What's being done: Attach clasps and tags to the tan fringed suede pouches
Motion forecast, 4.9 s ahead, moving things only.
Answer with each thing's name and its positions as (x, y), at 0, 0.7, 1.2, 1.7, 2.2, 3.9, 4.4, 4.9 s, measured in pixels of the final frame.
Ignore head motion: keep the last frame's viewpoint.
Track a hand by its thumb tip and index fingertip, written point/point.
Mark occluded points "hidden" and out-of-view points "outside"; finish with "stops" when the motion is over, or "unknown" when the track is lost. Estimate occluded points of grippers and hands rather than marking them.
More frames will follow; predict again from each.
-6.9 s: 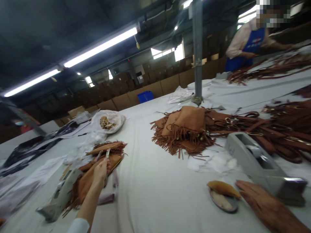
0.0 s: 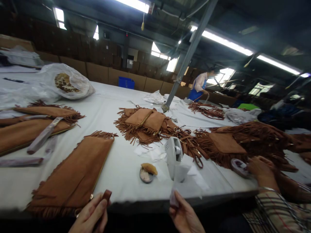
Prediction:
tan fringed suede pouch: (77, 173) (72, 171) (72, 170) (73, 168) (73, 167) (73, 169) (67, 169) (71, 168)
clear plastic strap sleeve: (178, 180) (117, 218) (129, 200) (128, 197) (125, 196) hidden (109, 198) (118, 205)
left hand: (111, 199)/(114, 207) (115, 208)/(120, 215) (109, 210)/(113, 221) (107, 208)/(110, 219) (105, 211)/(105, 226) (84, 221)/(91, 219) (86, 211)/(91, 212) (86, 212)/(91, 216)
right hand: (175, 190)/(176, 191) outside (133, 194)/(131, 194) (127, 194)/(127, 196) (123, 195)/(125, 196) unknown

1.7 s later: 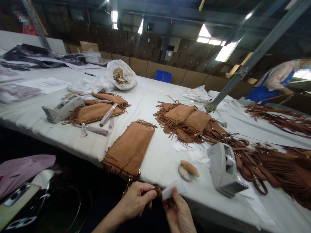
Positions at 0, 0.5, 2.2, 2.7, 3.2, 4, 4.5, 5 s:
tan fringed suede pouch: (131, 147) (131, 146) (130, 148) (129, 147) (129, 147) (138, 145) (139, 148) (140, 147)
clear plastic strap sleeve: (173, 190) (170, 187) hidden (164, 184) (166, 192) (135, 206) (108, 211) (100, 205)
left hand: (158, 191)/(158, 200) (156, 192)/(154, 204) (138, 191)/(143, 192) (140, 184)/(143, 187) (140, 185)/(142, 190) (136, 153)/(143, 153) (111, 176)/(116, 178) (100, 200)/(98, 212)

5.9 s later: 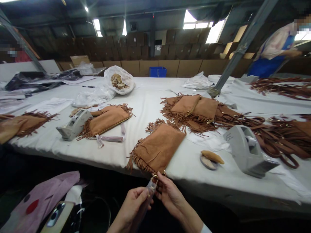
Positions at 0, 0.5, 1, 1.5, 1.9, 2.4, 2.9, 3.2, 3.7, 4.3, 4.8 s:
clear plastic strap sleeve: (145, 203) (148, 201) (151, 197) (149, 199) (151, 186) (151, 182) (152, 186) (156, 192) (151, 197) (153, 196) (144, 201)
left hand: (149, 188)/(153, 196) (155, 180)/(158, 183) (157, 176)/(156, 179) (155, 175)/(154, 179) (152, 171)/(152, 176) (143, 179)/(140, 178) (148, 185)/(149, 182) (153, 182)/(156, 183) (150, 186)/(146, 196) (153, 196)/(154, 198) (144, 199)/(142, 204)
right hand: (158, 173)/(155, 178) (156, 175)/(157, 181) (159, 183)/(161, 183) (157, 180)/(152, 179) (159, 179)/(158, 181) (155, 188)/(153, 182) (155, 184)/(151, 186) (160, 177)/(155, 185) (158, 180)/(152, 192) (154, 175)/(151, 184) (146, 189)/(145, 190)

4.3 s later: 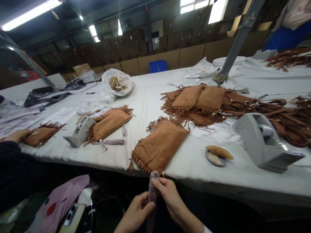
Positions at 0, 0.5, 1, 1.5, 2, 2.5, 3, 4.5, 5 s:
clear plastic strap sleeve: (153, 197) (145, 203) (146, 196) (147, 190) (149, 185) (153, 187) (143, 206) hidden hidden
small piece of clear tape: hidden hidden hidden hidden hidden hidden hidden (293, 149) (302, 158)
left hand: (153, 198)/(155, 199) (143, 201)/(143, 206) (147, 191)/(155, 199) (146, 190)/(152, 201) (145, 193)/(147, 183) (149, 201)/(153, 186) (126, 221)/(131, 210) unknown
right hand: (152, 177)/(151, 186) (145, 191)/(145, 191) (144, 184)/(147, 193) (148, 191)/(148, 192) (147, 183)/(148, 189) (147, 178)/(152, 191) (151, 179)/(153, 188) (294, 149)/(289, 154) (308, 157)/(303, 159)

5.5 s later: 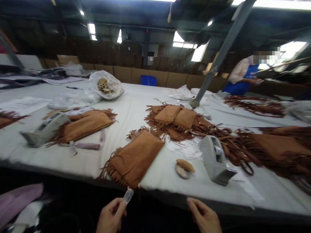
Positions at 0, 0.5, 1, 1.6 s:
clear plastic strap sleeve: (127, 197) (126, 199) (128, 199) (125, 204)
small piece of clear tape: (187, 199) (126, 200) stops
left hand: (128, 200)/(127, 210) (124, 203)/(130, 207) (126, 204)/(130, 209) (123, 194)/(125, 203)
right hand: (188, 199)/(186, 203) (125, 197)/(127, 209) (126, 198)/(131, 206) (124, 201)/(127, 210)

